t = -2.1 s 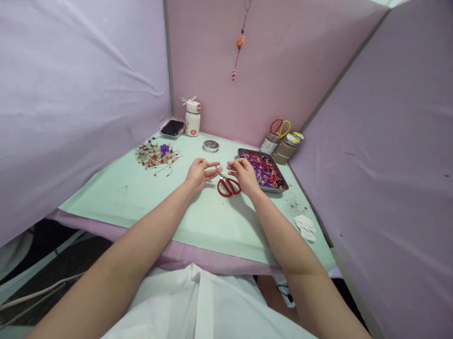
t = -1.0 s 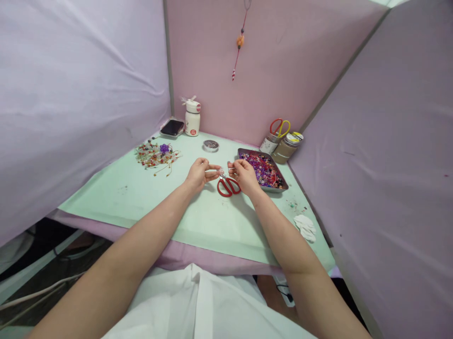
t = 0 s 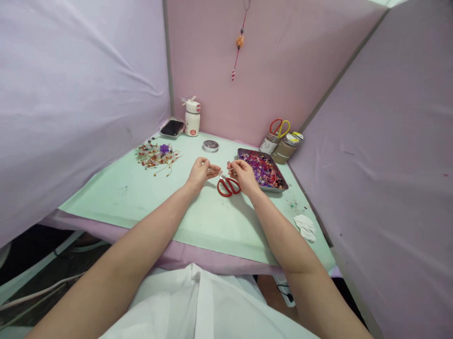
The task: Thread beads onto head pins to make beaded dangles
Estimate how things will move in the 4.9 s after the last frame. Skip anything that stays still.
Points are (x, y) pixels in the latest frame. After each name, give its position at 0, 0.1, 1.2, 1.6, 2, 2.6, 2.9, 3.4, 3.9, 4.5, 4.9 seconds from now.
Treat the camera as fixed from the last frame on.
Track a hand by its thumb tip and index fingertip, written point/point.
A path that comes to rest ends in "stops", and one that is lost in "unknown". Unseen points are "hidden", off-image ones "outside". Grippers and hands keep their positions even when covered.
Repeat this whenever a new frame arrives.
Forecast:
left hand: (209, 159)/(208, 162) (210, 159)/(209, 162) (225, 171)/(223, 171) stops
right hand: (231, 162)/(232, 165) (229, 163)/(230, 166) (225, 167)/(225, 170) (224, 167)/(225, 169) (225, 167)/(225, 170) (258, 168)/(254, 169) (255, 173)/(249, 170) (258, 174)/(249, 171) (254, 176)/(252, 177) (254, 178)/(253, 180) (256, 173)/(254, 175)

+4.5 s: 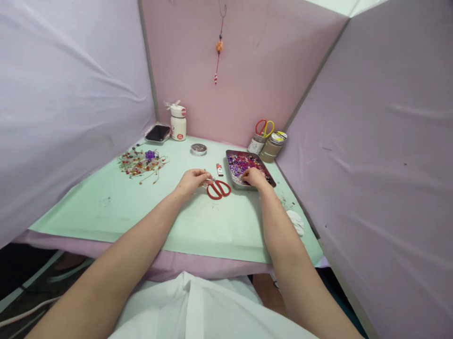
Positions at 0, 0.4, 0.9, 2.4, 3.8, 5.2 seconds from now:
right hand: (244, 179)/(242, 181) (245, 174)/(243, 176) (222, 167)/(220, 165) (215, 173)/(215, 171) stops

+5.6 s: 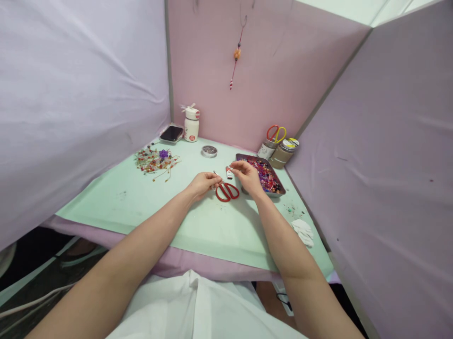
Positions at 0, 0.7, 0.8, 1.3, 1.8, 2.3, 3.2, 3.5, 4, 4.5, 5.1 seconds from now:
thin head pin with small beads: (222, 178) (202, 158) (196, 154) (186, 152) (218, 169) (221, 177) stops
left hand: (225, 179)/(222, 180) (198, 157)/(197, 156) (191, 153)/(191, 149) (183, 151)/(182, 148) (218, 165)/(216, 167) (224, 177)/(221, 179) stops
right hand: (232, 170)/(231, 166) (191, 207)/(187, 206) (188, 209)/(183, 208) (179, 213)/(177, 217) (228, 167)/(230, 166) (226, 169)/(227, 169) (223, 172)/(224, 170) (223, 173)/(223, 170) (223, 173)/(223, 171) (222, 174)/(222, 169) (258, 171)/(255, 172)

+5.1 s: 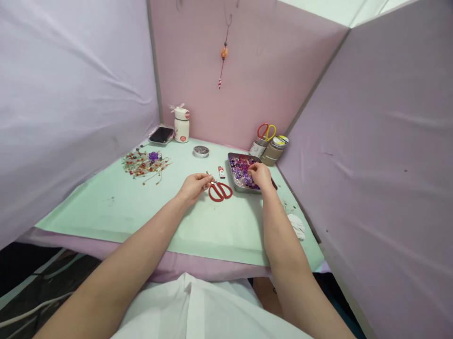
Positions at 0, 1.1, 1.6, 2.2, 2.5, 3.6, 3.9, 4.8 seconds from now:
left hand: (216, 176)/(214, 179) (217, 176)/(213, 179) (209, 169)/(207, 171) (209, 169)/(208, 170) (210, 169)/(207, 170) (209, 170)/(208, 171) (209, 171)/(208, 172) (213, 173)/(210, 175)
right hand: (250, 170)/(248, 170) (248, 182)/(246, 183) (222, 168)/(222, 166) (218, 170)/(219, 169) (217, 170)/(218, 169) (216, 172)/(217, 170) (214, 173)/(215, 172) (214, 173)/(213, 173)

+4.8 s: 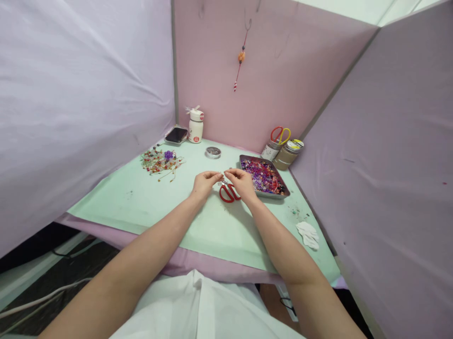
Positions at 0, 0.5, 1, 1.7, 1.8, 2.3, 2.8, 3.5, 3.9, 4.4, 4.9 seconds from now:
left hand: (225, 174)/(222, 175) (225, 177)/(224, 177) (227, 177)/(225, 178) (227, 178)/(225, 180) (228, 178)/(225, 180) (221, 180)/(224, 181) (219, 182)/(223, 178) (218, 181)/(221, 175) (219, 179)/(221, 177) stops

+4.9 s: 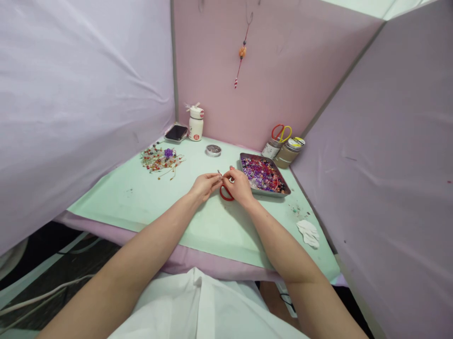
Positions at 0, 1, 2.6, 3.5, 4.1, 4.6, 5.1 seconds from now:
left hand: (222, 177)/(222, 175) (221, 175)/(223, 175) (228, 184)/(228, 185) (224, 179)/(225, 174) (224, 174)/(222, 169) (226, 175)/(225, 170) (228, 176)/(227, 171)

